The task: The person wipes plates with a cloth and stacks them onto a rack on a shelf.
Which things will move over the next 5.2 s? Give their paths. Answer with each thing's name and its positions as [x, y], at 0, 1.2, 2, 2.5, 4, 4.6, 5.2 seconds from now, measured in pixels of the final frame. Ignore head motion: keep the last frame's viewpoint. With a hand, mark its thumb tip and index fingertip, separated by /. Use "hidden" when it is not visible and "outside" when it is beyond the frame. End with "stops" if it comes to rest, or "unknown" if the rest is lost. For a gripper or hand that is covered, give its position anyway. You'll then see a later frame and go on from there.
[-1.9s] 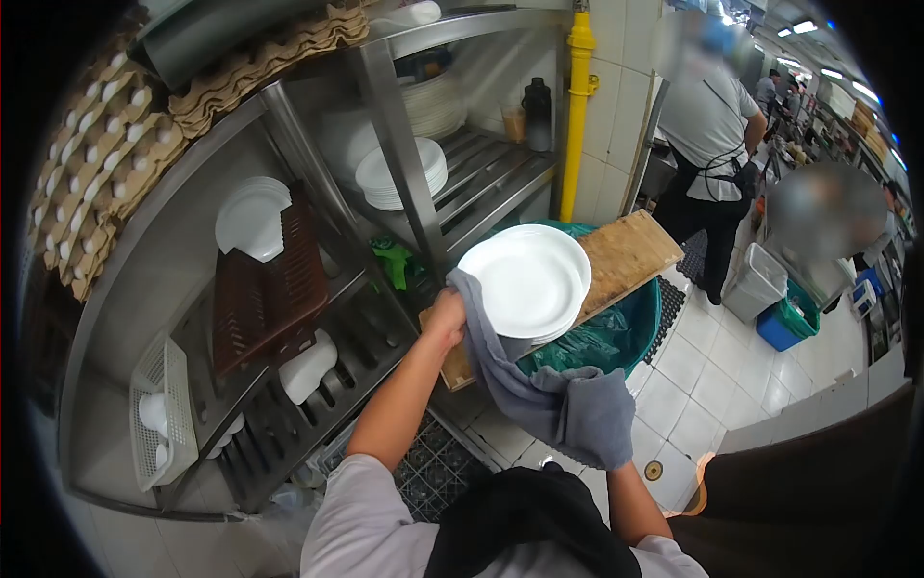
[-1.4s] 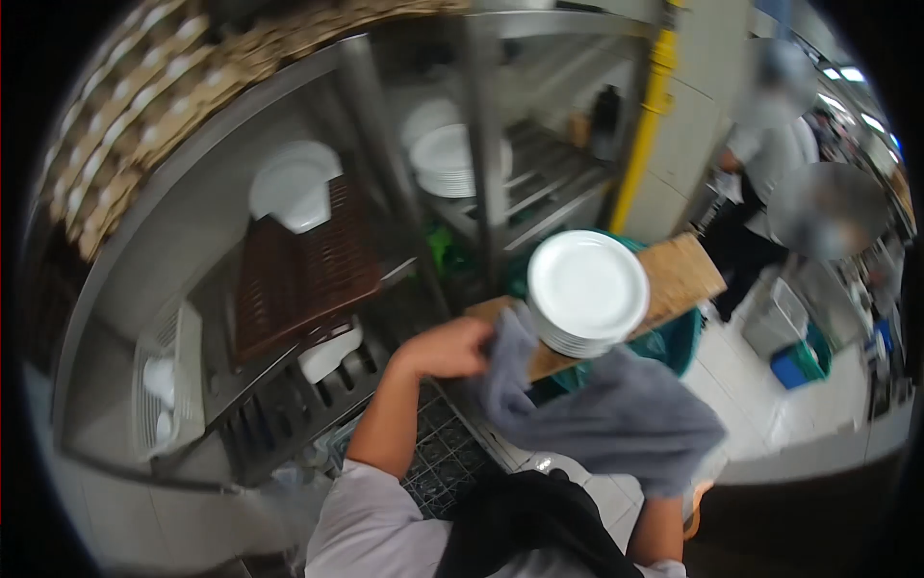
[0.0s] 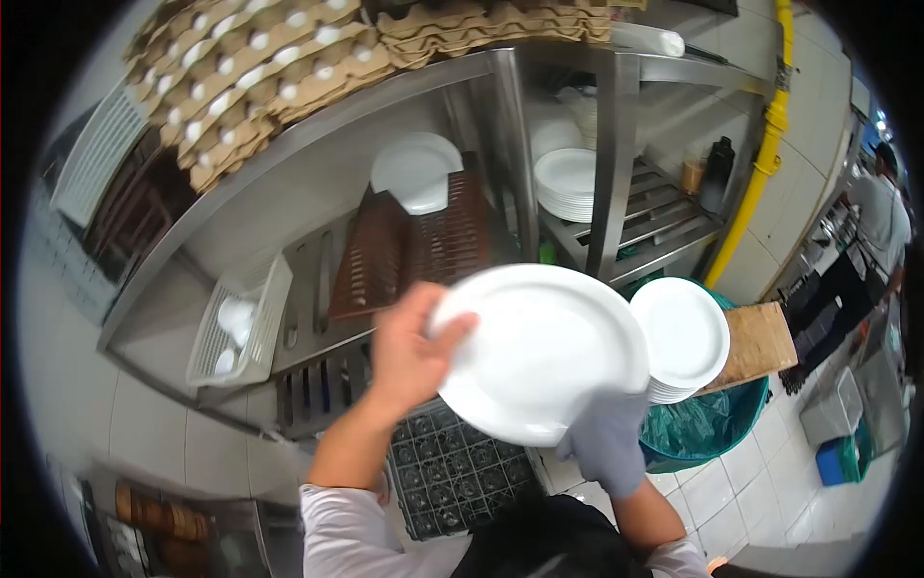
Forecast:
gray cloth: [606, 441] [715, 459] [678, 493] [660, 475] [693, 470] [649, 447] [599, 448]
brown plastic dish rack: [411, 246] [411, 246] [411, 246] [411, 246] [411, 246] [377, 276] [384, 274]
white plate: [537, 354] [707, 401] [677, 423] [659, 381] [692, 327] stops
white plate: [416, 173] [416, 173] [416, 173] [416, 173] [416, 173] [416, 173] [420, 205]
left hand: [462, 301]/[454, 295] [692, 467]/[715, 423] [641, 455]/[630, 428] [625, 436]/[619, 414] [587, 333]/[571, 294] [341, 325]/[340, 341] [419, 171]/[423, 165]
right hand: [585, 435]/[582, 410] [691, 480]/[720, 463] [683, 478]/[707, 467] [675, 440]/[692, 433] [683, 443]/[699, 420] [624, 445]/[630, 406] [585, 430]/[605, 404]

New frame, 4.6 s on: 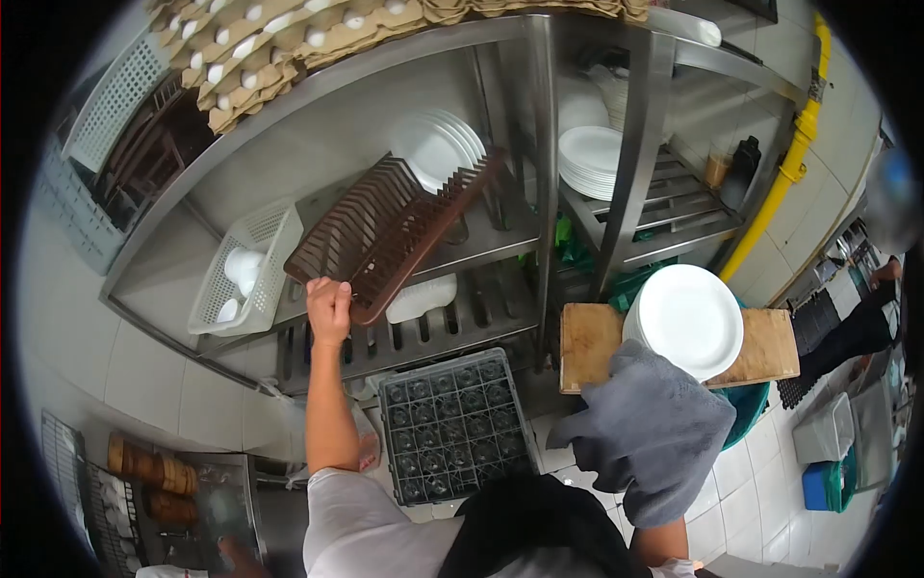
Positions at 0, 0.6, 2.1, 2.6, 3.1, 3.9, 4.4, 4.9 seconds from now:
gray cloth: [650, 431] [600, 424] [714, 499] [714, 394] [689, 459] [669, 457] [660, 450] [679, 446]
white plate: [430, 155] [437, 163] [725, 423] [722, 412] [717, 385] [642, 391] [678, 360] [698, 312]
left hand: [349, 276]/[346, 293] [442, 130]/[447, 125] [617, 338]/[612, 287] [706, 465]/[728, 436] [676, 387]/[681, 347] [636, 355]/[653, 336] [633, 326]/[638, 321] [593, 338]/[598, 323]
right hand: [625, 426]/[635, 385] [587, 404]/[611, 379] [748, 462]/[753, 453] [681, 462]/[699, 435] [696, 432]/[702, 422] [677, 410]/[688, 394] [676, 447]/[699, 438] [697, 461]/[724, 431]

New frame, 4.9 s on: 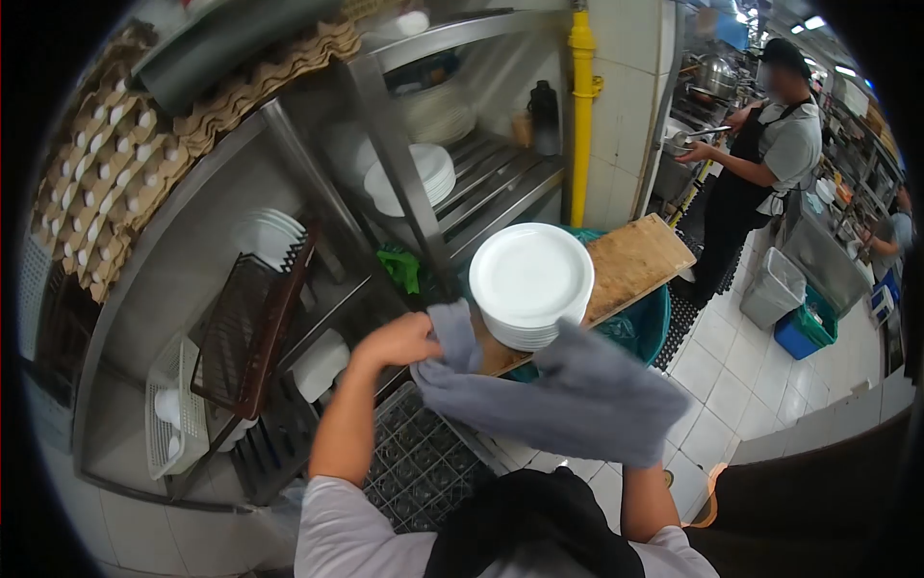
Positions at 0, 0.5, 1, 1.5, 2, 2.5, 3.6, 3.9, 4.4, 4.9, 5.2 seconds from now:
gray cloth: [563, 393] [508, 418] [481, 408] [472, 405] [621, 438] [587, 373] [620, 400] [565, 411] [585, 430] [538, 399] [560, 381]
white plate: [266, 243] [262, 247] [257, 236] [356, 343] [610, 330] [591, 389] [576, 357] [559, 325] [558, 347] [520, 286] [532, 268]
left hand: [437, 338]/[440, 323] [251, 236]/[244, 218] [227, 223]/[230, 213] [278, 314]/[270, 309] [449, 435]/[461, 424] [617, 398]/[632, 343] [506, 369]/[518, 339] [502, 372]/[501, 353] [507, 382]/[517, 363] [467, 293]/[476, 294] [464, 327]/[443, 314]
right hand: [582, 399]/[592, 360] [492, 416]/[507, 377] [462, 400]/[470, 355] [440, 388]/[441, 373] [631, 390]/[651, 379] [583, 430]/[617, 397] [626, 375]/[640, 368] [595, 383]/[605, 374] [629, 355]/[632, 356] [554, 410]/[554, 387] [581, 387]/[579, 339]

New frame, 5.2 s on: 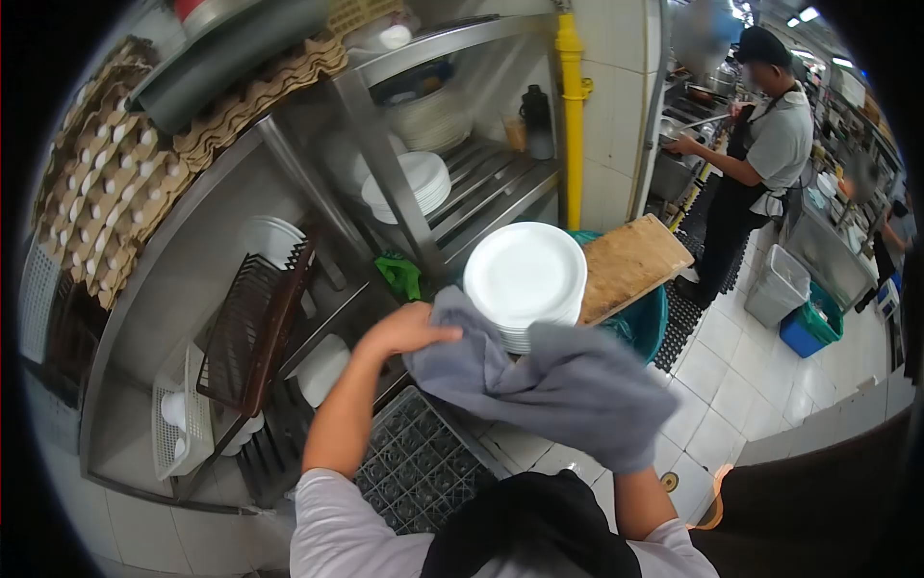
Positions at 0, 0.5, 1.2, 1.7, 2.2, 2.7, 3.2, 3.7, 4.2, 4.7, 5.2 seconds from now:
gray cloth: [549, 383] [518, 423] [479, 398] [519, 416] [633, 429] [572, 395] [559, 407] [587, 412] [558, 431] [520, 394] [533, 406]
white plate: [269, 243] [276, 246] [249, 241] [415, 362] [617, 344] [587, 345] [557, 395] [554, 361] [548, 343] [517, 275] [519, 265]
left hand: [455, 331]/[437, 318] [262, 229]/[259, 217] [214, 237]/[218, 228] [312, 319]/[345, 307] [393, 353]/[378, 312] [580, 382]/[580, 348] [559, 357]/[573, 336] [493, 383]/[501, 346] [490, 357]/[501, 350] [462, 273]/[455, 276] [291, 251]/[286, 244]
right hand: [564, 388]/[563, 341] [603, 364]/[551, 343] [459, 358]/[478, 337] [509, 420]/[514, 396] [622, 416]/[679, 385] [588, 395]/[590, 382] [616, 369]/[619, 370] [608, 368]/[623, 370] [607, 377]/[608, 374] [536, 416]/[543, 399] [532, 391]/[534, 367]

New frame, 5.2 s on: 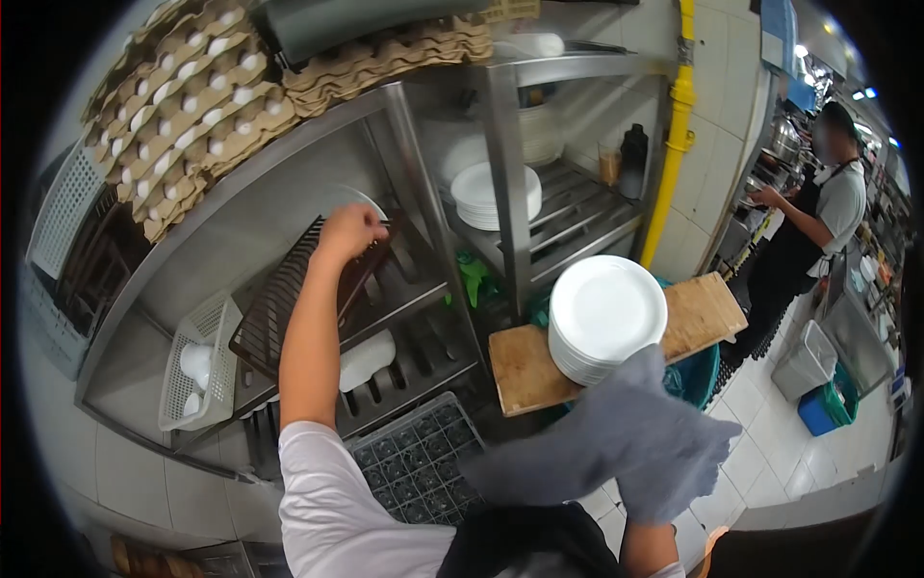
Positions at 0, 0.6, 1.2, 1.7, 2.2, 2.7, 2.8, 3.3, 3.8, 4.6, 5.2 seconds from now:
gray cloth: [628, 441] [570, 460] [419, 390] [543, 413] [662, 477] [656, 443] [645, 427] [647, 429] [640, 443] [626, 442] [597, 437]
white plate: [358, 211] [355, 213] [352, 204] [446, 337] [685, 379] [658, 393] [655, 414] [665, 363] [622, 352] [560, 405] [597, 354]
left hand: [380, 232]/[376, 222] [348, 186]/[349, 184] [326, 188]/[340, 177] [383, 298]/[385, 286] [482, 435]/[496, 421] [652, 435]/[683, 403] [655, 415]/[681, 371] [636, 372]/[613, 321] [566, 394]/[560, 369] [566, 357]/[575, 333] [545, 347]/[554, 346]
right hand: [628, 427]/[637, 405] [551, 437]/[556, 415] [414, 362]/[418, 346] [506, 373]/[505, 359] [709, 434]/[723, 413] [639, 470]/[669, 430] [649, 463]/[678, 423] [648, 423]/[673, 401] [627, 410]/[655, 384] [627, 420]/[637, 400] [623, 444]/[634, 424]

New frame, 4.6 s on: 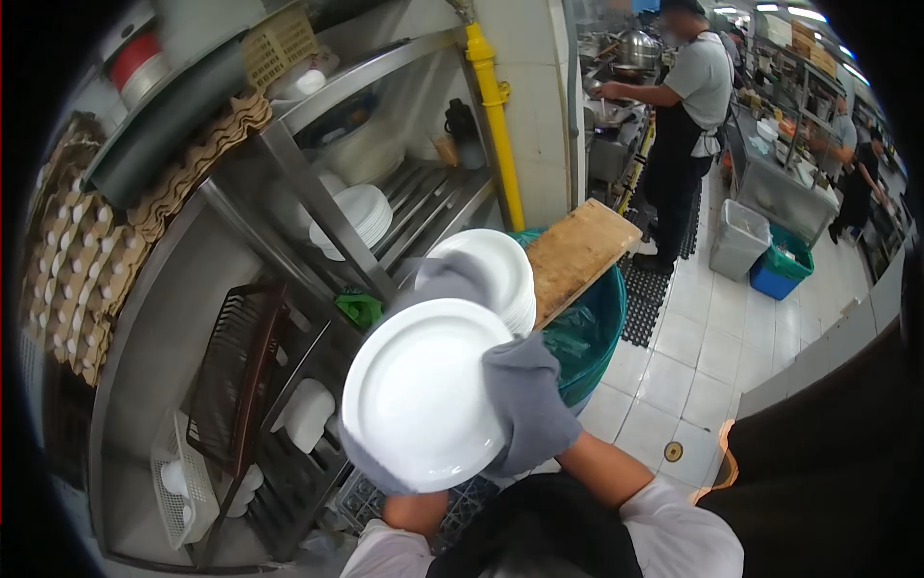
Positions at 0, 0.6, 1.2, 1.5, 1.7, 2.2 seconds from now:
gray cloth: [520, 402] [502, 406] [464, 420] [448, 434] [424, 448] hidden
brown plastic dish rack: [240, 376] [240, 376] [240, 376] [217, 376] [209, 367] [222, 333]
white plate: [432, 393] [472, 329] [465, 282] stops
left hand: [419, 348]/[424, 323] [421, 344]/[433, 339] [350, 401]/[324, 381] [245, 429]/[231, 424] [240, 403]/[230, 398] [594, 470]/[626, 443]
right hand: [510, 381]/[514, 359] [525, 404]/[528, 381] [487, 436]/[476, 414] [464, 456]/[442, 412] [426, 461]/[413, 438] [839, 375]/[851, 381]

